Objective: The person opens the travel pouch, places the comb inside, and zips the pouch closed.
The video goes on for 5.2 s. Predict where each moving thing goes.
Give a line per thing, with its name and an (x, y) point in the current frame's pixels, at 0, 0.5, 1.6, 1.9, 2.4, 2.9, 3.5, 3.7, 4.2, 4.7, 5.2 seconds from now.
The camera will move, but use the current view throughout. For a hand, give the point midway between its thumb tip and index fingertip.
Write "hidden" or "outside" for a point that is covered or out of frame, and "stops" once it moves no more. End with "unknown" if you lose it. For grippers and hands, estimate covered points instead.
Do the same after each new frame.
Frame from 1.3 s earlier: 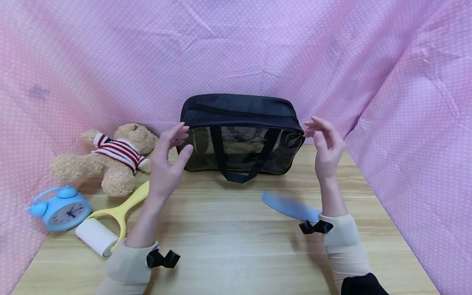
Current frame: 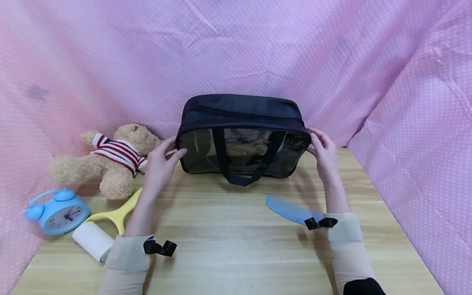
right hand: (310, 130) (304, 138) (305, 144) (307, 143) (310, 142) (313, 137) (316, 128) (316, 123) (312, 111) (301, 104) (286, 98)

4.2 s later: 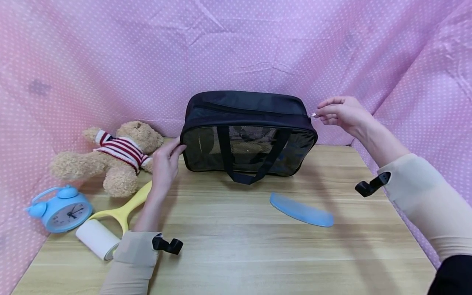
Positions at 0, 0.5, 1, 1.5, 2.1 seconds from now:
right hand: (318, 108) (307, 101) (292, 95) (279, 90) (262, 86)

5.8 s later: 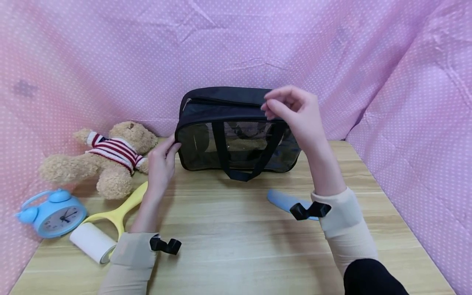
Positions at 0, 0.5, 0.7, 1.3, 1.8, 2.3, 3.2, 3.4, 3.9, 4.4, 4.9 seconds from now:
light blue comb: (292, 202) (292, 202) (292, 202) (292, 202) (292, 202) (297, 206) (298, 205) (299, 205) (304, 200) (314, 186) (323, 162)
left hand: (176, 137) (176, 137) (176, 137) (176, 137) (176, 137) (176, 137) (176, 130) (174, 122) (183, 108) (199, 97) (205, 98)
right hand: (266, 99) (276, 146) (276, 160) (284, 187) (295, 200) (297, 208) (301, 211) (302, 210) (311, 203) (320, 190) (328, 165)

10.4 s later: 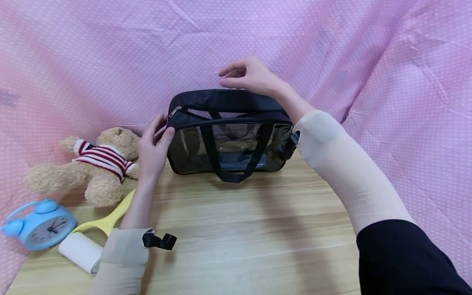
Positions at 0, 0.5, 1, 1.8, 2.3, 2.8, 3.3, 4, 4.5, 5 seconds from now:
left hand: (164, 119) (168, 132) (169, 135) stops
right hand: (217, 77) (190, 82) (166, 98) (161, 112) (164, 108) (172, 107) (177, 106) (184, 100) (191, 101) (195, 104)

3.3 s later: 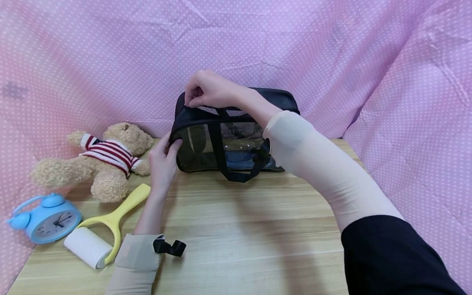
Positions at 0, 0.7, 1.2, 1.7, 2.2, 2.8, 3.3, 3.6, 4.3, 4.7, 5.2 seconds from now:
right hand: (185, 104) (192, 97) (199, 98) (203, 101) (207, 100) (217, 95) (229, 92) (233, 91) (248, 88) (259, 87) (273, 88)

